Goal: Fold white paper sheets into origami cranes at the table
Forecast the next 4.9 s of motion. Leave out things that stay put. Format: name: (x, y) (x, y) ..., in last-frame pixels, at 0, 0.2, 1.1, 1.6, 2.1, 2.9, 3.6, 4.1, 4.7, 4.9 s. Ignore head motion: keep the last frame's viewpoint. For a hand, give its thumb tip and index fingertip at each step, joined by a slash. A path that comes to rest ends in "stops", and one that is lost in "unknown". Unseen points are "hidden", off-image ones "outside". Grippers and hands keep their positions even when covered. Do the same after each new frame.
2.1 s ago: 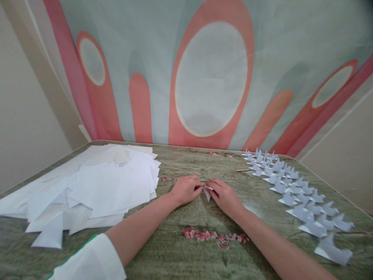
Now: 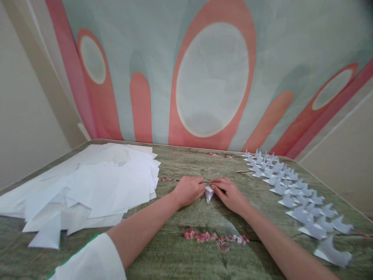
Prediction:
left hand: (206, 191)/(201, 191) (206, 191)/(202, 190) (205, 192)/(205, 192) (207, 192)/(209, 189) (206, 191)/(205, 193) (208, 191)/(208, 190) (206, 187)/(209, 189) (209, 191)/(207, 190) stops
right hand: (213, 187)/(209, 188) (212, 188)/(208, 191) (211, 189)/(206, 187) (211, 188)/(206, 187) (219, 191)/(208, 189) (215, 188)/(207, 186) (214, 187)/(209, 190) (214, 190)/(208, 190) (217, 195)/(210, 192) (216, 193)/(210, 193)

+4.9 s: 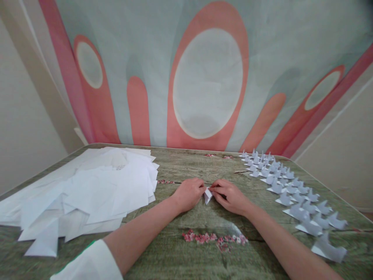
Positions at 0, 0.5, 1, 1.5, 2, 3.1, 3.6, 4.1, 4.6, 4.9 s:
left hand: (203, 193)/(205, 192) (200, 193)/(207, 192) (199, 191)/(206, 192) (202, 196)/(209, 193) (199, 196)/(209, 191) (203, 206)/(211, 198) (202, 208)/(213, 201) (201, 209)/(211, 200) (196, 215)/(214, 208) (199, 226)/(213, 209)
right hand: (215, 194)/(209, 194) (209, 193)/(207, 192) (208, 195)/(207, 192) (211, 192)/(207, 189) (210, 189)/(206, 186) stops

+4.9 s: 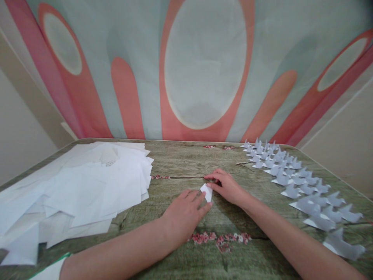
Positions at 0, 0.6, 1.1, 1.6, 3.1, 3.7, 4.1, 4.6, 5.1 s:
left hand: (197, 224)/(211, 206) (204, 213)/(215, 205) (202, 216)/(214, 203) (202, 221)/(214, 203) (203, 204)/(208, 197) (202, 204)/(208, 198) (201, 203)/(205, 197) (202, 199)/(204, 192) (206, 200)/(204, 190)
right hand: (208, 184)/(204, 179) (208, 184)/(204, 179) (209, 184)/(205, 179) (210, 190)/(205, 181) (211, 186)/(206, 181) (206, 189)/(201, 186) (206, 191)/(200, 187) (211, 205)/(204, 191) (211, 190)/(205, 190)

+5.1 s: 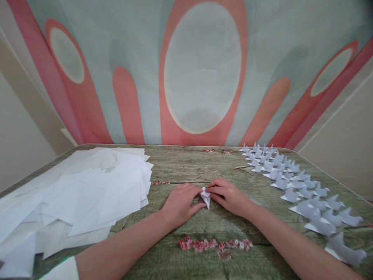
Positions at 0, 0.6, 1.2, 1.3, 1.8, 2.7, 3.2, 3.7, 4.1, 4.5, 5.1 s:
left hand: (206, 206)/(204, 195) (209, 210)/(210, 201) (209, 211)/(210, 201) (209, 212)/(210, 201) (209, 217)/(211, 200) (207, 219)/(210, 200) (208, 218)/(206, 200) (203, 205)/(207, 199) (199, 199)/(202, 188) (199, 198)/(202, 188) (200, 198)/(205, 190)

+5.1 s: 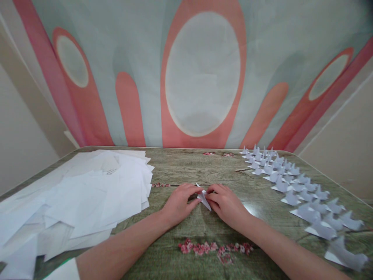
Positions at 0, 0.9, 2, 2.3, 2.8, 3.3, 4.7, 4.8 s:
left hand: (201, 201)/(205, 192) (205, 209)/(211, 200) (204, 209)/(208, 200) (201, 204)/(202, 196) (200, 202)/(199, 196) (200, 203)/(202, 196) (205, 209)/(210, 197) (205, 209)/(210, 197)
right hand: (209, 200)/(204, 201) (212, 202)/(207, 204) (213, 205)/(208, 202) (213, 206)/(209, 205) (213, 206)/(209, 204) (213, 206)/(209, 204) (214, 195)/(212, 194) (213, 196)/(212, 193)

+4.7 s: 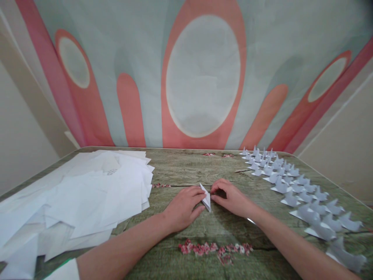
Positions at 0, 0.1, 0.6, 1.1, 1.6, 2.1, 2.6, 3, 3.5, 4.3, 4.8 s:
left hand: (205, 209)/(210, 198) (205, 209)/(210, 198) (204, 209)/(211, 198) (204, 209)/(210, 197) (204, 209)/(211, 197) (204, 209)/(210, 198) (204, 207)/(210, 197) (204, 206)/(210, 198) (203, 203)/(211, 199) (201, 195)/(206, 196) (200, 194)/(203, 188)
right hand: (214, 196)/(212, 195) (213, 196)/(212, 194) (213, 196)/(211, 193) (213, 197)/(211, 194) (212, 197)/(210, 194) (213, 197)/(210, 193) (212, 199)/(209, 194) (210, 198)/(207, 194) (209, 199)/(207, 194) (207, 200)/(206, 195) (204, 195)/(206, 195)

